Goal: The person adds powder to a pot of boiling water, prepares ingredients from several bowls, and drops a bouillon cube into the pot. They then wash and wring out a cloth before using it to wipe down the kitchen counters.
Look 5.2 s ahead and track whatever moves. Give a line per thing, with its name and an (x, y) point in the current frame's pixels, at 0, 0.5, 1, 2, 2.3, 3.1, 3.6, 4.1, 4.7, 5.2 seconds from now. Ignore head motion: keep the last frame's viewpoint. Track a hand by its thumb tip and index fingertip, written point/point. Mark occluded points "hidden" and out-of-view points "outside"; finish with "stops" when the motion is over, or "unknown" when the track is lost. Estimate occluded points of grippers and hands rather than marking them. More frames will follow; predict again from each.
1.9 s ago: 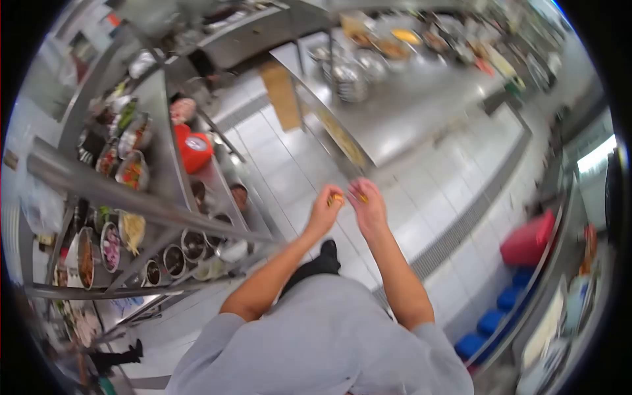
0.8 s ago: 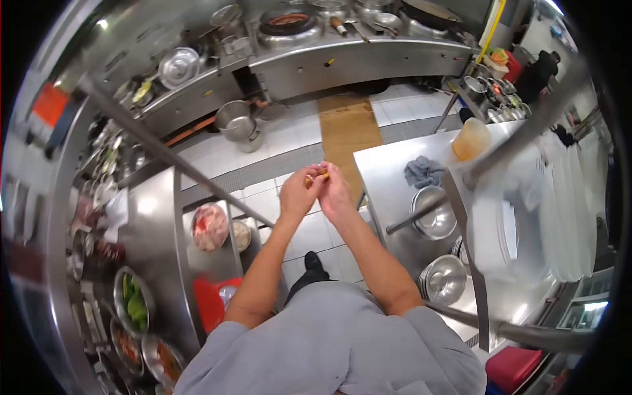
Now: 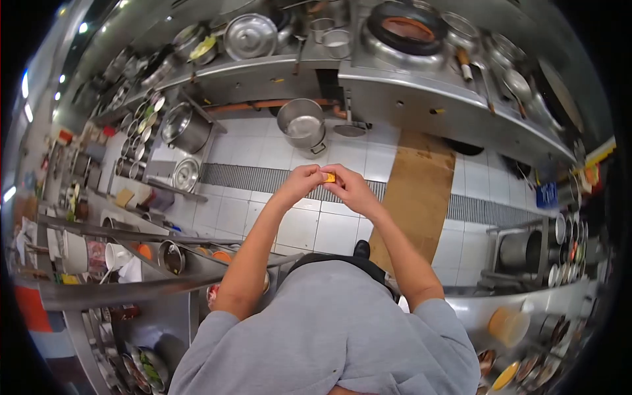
yellow bouillon cube wrapper: (330, 178) (291, 85) (222, 75) (199, 53) (194, 46) (200, 35) (197, 47) (190, 44) (184, 39) (196, 54)
brown bouillon cube: hidden hidden hidden hidden hidden hidden hidden (191, 43) (204, 5) hidden
left hand: (325, 175)/(322, 182) (262, 87)/(263, 92) (221, 74)/(218, 73) (191, 54)/(191, 53) (187, 46)/(187, 45) (198, 33)/(198, 37) (196, 42)/(196, 46) (189, 44)/(190, 46) (182, 39)/(180, 43) (191, 47)/(195, 47)
right hand: (327, 186)/(326, 172) (293, 83)/(290, 88) (227, 73)/(226, 78) (206, 49)/(207, 53) (198, 46)/(199, 48) (205, 32)/(205, 34) (202, 43)/(198, 47) (193, 39)/(192, 42) (203, 6)/(204, 8) (199, 48)/(199, 48)

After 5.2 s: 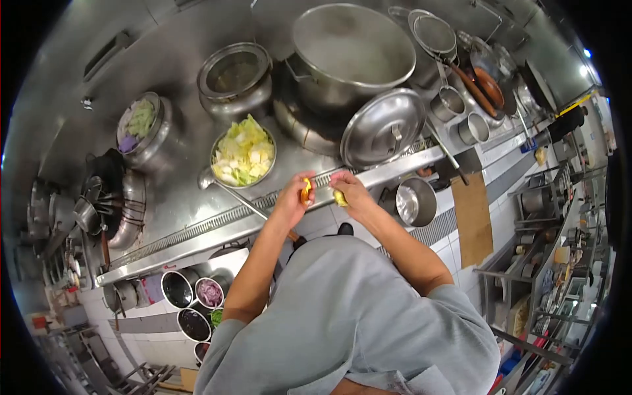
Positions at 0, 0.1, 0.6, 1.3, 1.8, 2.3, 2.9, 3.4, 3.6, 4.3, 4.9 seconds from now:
yellow bouillon cube wrapper: (340, 197) (341, 206) (354, 202) (359, 209) (358, 200) (337, 212) (335, 172) (311, 197) hidden hidden hidden
yellow bouillon cube wrapper: (306, 190) (310, 192) (311, 192) (339, 195) (345, 185) (319, 197) (253, 184) hidden hidden hidden hidden
left hand: (305, 179)/(312, 176) (309, 179)/(316, 175) (316, 176)/(320, 163) (336, 185)/(330, 183) (336, 186)/(330, 187) (317, 187)/(315, 192) (241, 175)/(249, 180) (308, 190)/(308, 186) (305, 183)/(312, 176) (465, 208)/(468, 193) (509, 232)/(512, 231)
right hand: (332, 180)/(332, 178) (333, 185)/(332, 178) (341, 186)/(341, 173) (342, 188)/(335, 193) (355, 177)/(354, 177) (322, 189)/(329, 184) (319, 147)/(313, 149) (305, 171)/(295, 181) (331, 173)/(326, 181) (457, 207)/(454, 213) (528, 248)/(527, 243)

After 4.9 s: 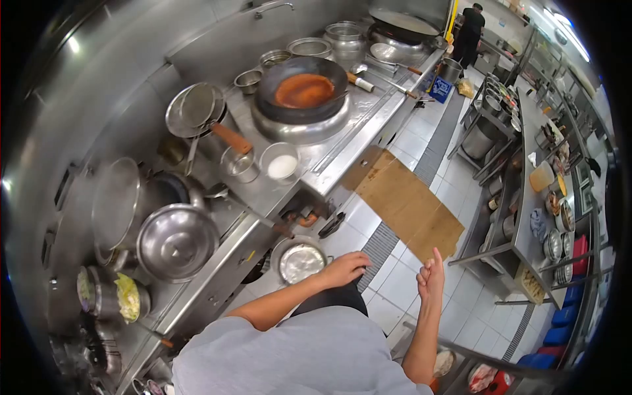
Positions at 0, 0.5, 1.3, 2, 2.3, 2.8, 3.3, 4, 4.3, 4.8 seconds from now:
bamboo wok brush: (358, 82) (358, 82) (358, 82) (351, 72) (382, 84) (327, 132) (316, 150) (344, 84) (344, 84) (321, 131)
steel ladle with wooden handle tip: (383, 80) (383, 80) (383, 80) (383, 80) (383, 80) (376, 76) (369, 72) (348, 39) (342, 45) (365, 63)
left hand: (364, 271)/(370, 266) (443, 185)/(449, 176) (281, 41)/(280, 41) (318, 82)/(305, 76) (378, 176)/(371, 185) (336, 156)/(328, 159) (318, 182)/(312, 192) (338, 51)/(340, 54) (337, 39)/(336, 42) (341, 139)/(329, 133)
right hand: (435, 258)/(435, 248) (458, 169)/(442, 168) (420, 91)/(416, 93) (361, 87)/(360, 77) (394, 85)/(387, 90) (346, 149)/(335, 145) (381, 82)/(382, 78) (358, 44)/(355, 46) (354, 54)/(351, 59) (386, 76)/(383, 70)

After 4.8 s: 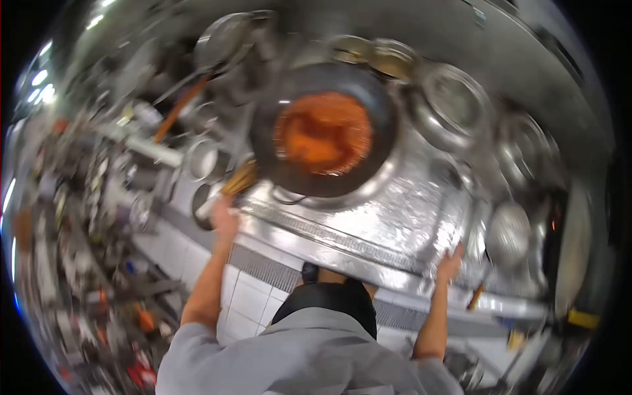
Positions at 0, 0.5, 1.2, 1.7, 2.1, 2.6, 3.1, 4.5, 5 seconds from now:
bamboo wok brush: (230, 189) (234, 231) (429, 200) (416, 210) (416, 210) (416, 210) (416, 210) hidden hidden
steel ladle with wooden handle tip: (464, 207) (459, 236) (459, 236) (459, 236) (459, 236) (459, 236) (459, 236) hidden hidden
left hand: (233, 215)/(230, 199) (223, 257)/(216, 251) (410, 239)/(414, 221) (234, 347)/(230, 345) (218, 341)/(219, 338) (166, 310)/(167, 307) (128, 251)/(130, 250) (114, 180)/(117, 178) (112, 166)/(114, 164)
right hand: (447, 252)/(460, 243) (366, 290)/(368, 288) (334, 268)/(340, 264) (291, 288)/(287, 276) (258, 263)/(258, 255) (208, 252)/(211, 245) (194, 177)/(200, 177) (192, 169)/(195, 175) (176, 187)/(179, 193)

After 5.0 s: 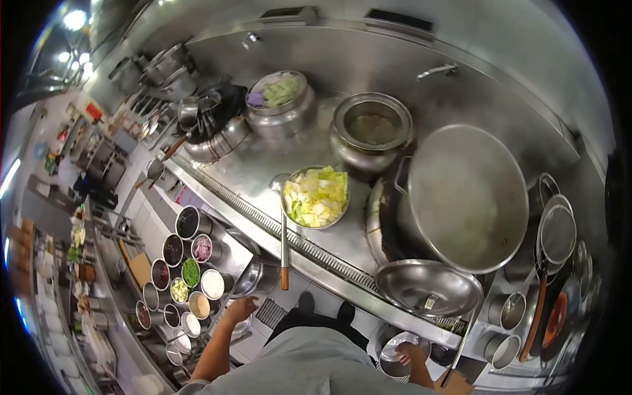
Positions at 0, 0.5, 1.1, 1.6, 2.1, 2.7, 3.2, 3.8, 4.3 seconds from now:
light green cloth: (280, 91) (280, 91) (276, 88) (242, 85) (247, 117) (243, 153) (230, 160) (221, 147) hidden
left hand: (257, 308)/(256, 300) (259, 200)/(260, 189) (243, 166)/(242, 159) (239, 73)/(236, 67) (236, 144)/(249, 151) (241, 155)/(250, 152) (230, 161)/(241, 157) (243, 164)/(246, 159) (268, 192)/(274, 187)
right hand: (396, 350)/(397, 355) (282, 170)/(277, 156) (273, 103)/(276, 103) (242, 80)/(245, 73) (239, 140)/(243, 135) (252, 146)/(253, 148) (231, 157)/(235, 156) (230, 157)/(227, 160) (231, 178)/(233, 180)

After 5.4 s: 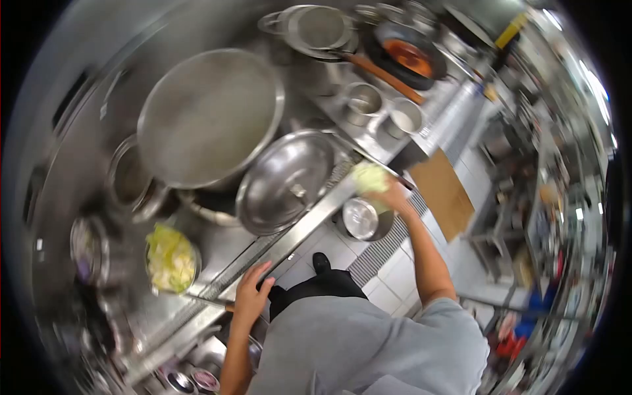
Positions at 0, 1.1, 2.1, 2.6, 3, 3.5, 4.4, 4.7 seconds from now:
light green cloth: (370, 179) hidden (377, 143) stops
white cloth: hidden (80, 265) (99, 311) (135, 314) (137, 327) (131, 335) (264, 272) (396, 145)
left hand: (272, 279)/(268, 264) (162, 320)/(161, 321) (95, 327)/(94, 322) (130, 317)/(132, 308) (139, 326)/(138, 317) (141, 330)/(135, 324) (192, 307)/(182, 297) (207, 303)/(202, 296)
right hand: (368, 194)/(374, 179) (87, 267)/(85, 266) (112, 299)/(107, 293) (128, 303)/(131, 299) (128, 327)/(128, 322) (133, 336)/(140, 340) (273, 271)/(256, 262) (387, 149)/(397, 142)

